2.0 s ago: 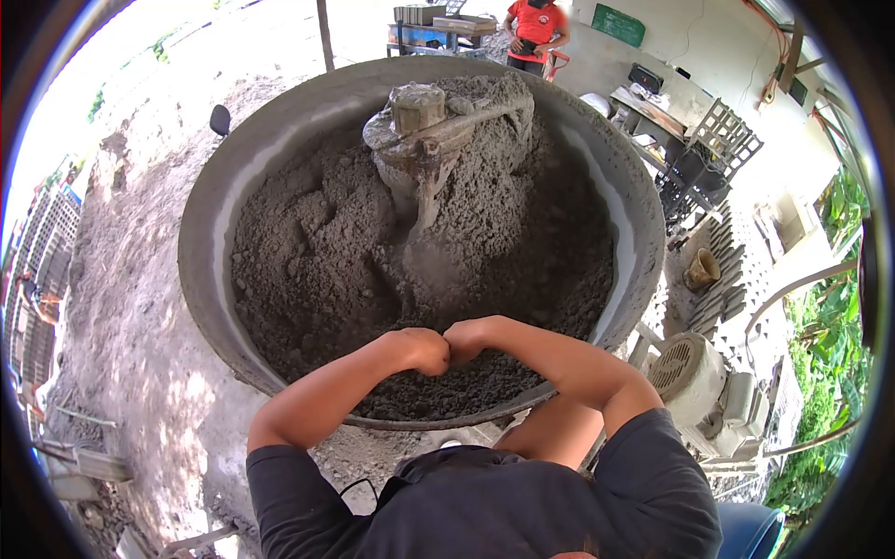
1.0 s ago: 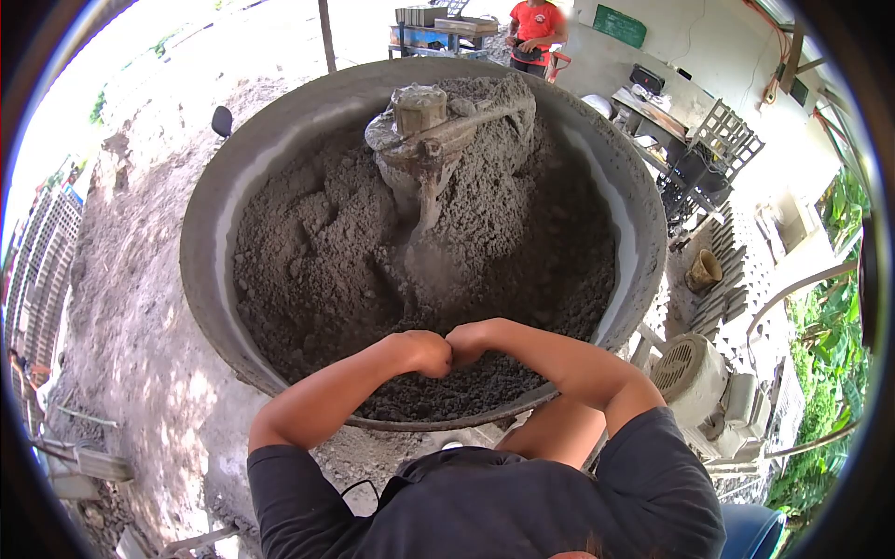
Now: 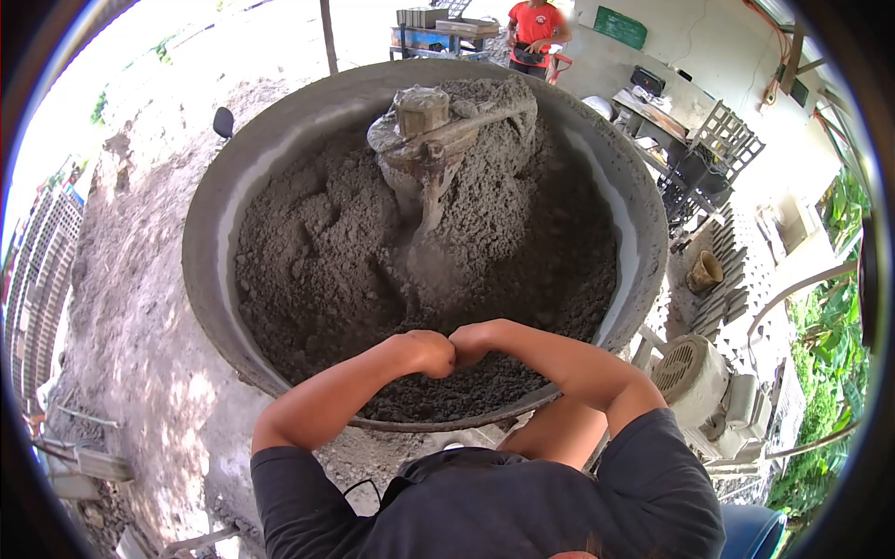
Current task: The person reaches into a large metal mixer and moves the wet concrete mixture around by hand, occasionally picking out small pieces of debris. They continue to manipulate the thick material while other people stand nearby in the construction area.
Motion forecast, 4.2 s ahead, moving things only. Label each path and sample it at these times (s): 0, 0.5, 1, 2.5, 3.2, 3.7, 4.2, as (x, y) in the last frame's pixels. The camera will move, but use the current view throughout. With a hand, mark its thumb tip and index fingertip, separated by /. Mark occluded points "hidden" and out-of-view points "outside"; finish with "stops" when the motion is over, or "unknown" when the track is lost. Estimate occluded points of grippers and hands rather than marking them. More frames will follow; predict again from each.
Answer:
right hand: (447, 373)/(453, 362) (446, 376)/(454, 362) (447, 377)/(455, 362) (448, 377)/(452, 366) (484, 266)/(491, 229) (545, 142)/(578, 119) (608, 97)/(598, 93)

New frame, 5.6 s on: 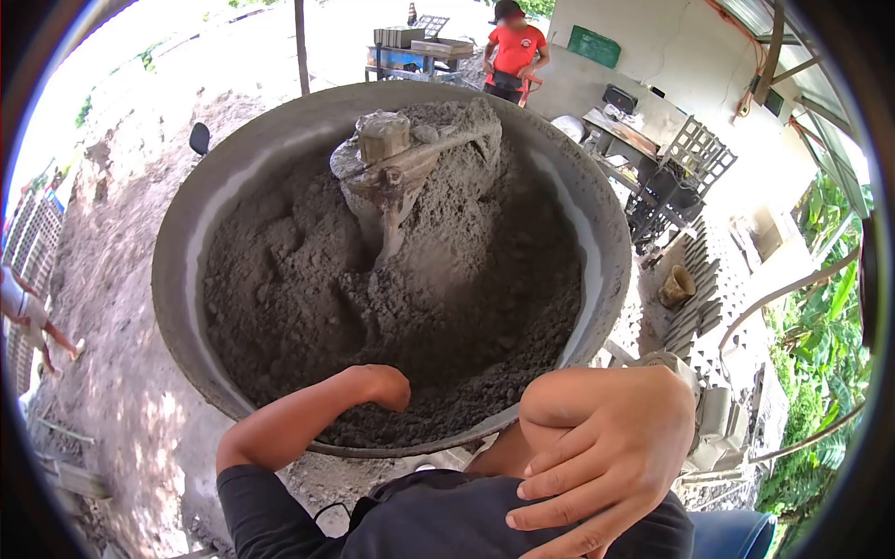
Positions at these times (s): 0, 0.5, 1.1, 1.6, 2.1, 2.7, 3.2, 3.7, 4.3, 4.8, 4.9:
left hand: (402, 407)/(395, 407) (405, 407)/(399, 407) (404, 402)/(399, 402) (404, 400)/(399, 401) (400, 400)/(396, 399) (397, 396)/(392, 395) stops
right hand: outside/(549, 546) (592, 558)/(538, 536) (590, 554)/(526, 543) (585, 549)/(520, 539) (572, 550)/(515, 530) (538, 543)/(494, 519) (539, 542)/(487, 521) (532, 544)/(482, 520) (531, 544)/(475, 514) (536, 544)/(477, 516) (535, 545)/(482, 520)

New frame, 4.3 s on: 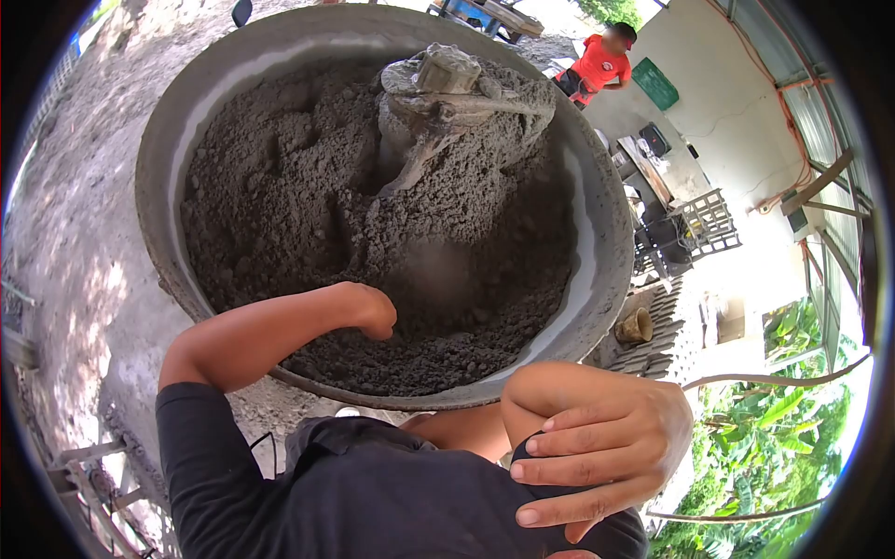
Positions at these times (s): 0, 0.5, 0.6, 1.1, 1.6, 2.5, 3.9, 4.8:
right hand: (575, 535)/(528, 503) (577, 535)/(531, 504) (574, 537)/(532, 509) (570, 538)/(530, 510) (570, 537)/(527, 509) (568, 533)/(526, 502) (559, 533)/(515, 499) (553, 531)/(510, 495)

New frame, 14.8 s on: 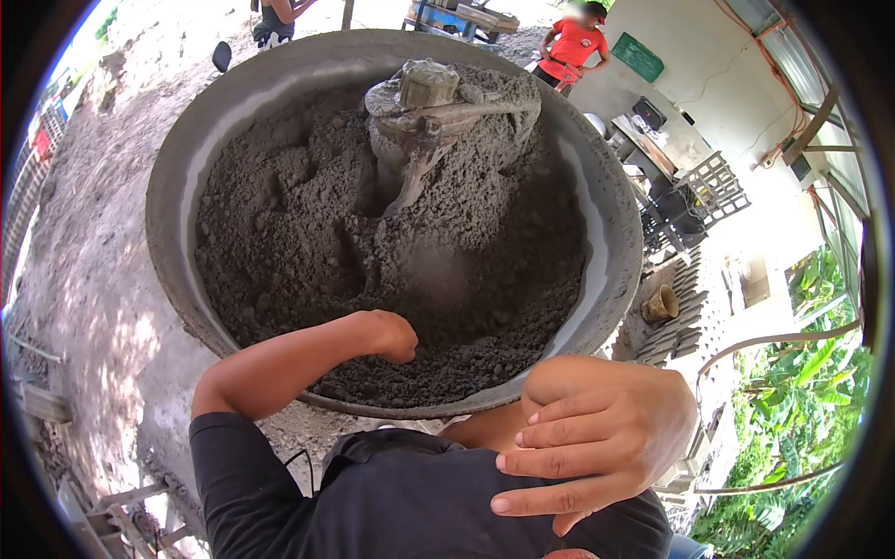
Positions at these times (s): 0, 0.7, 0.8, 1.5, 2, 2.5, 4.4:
right hand: (561, 527)/(506, 493) (623, 86)/(637, 74) (611, 80)/(631, 70) (437, 297)/(439, 281) unknown

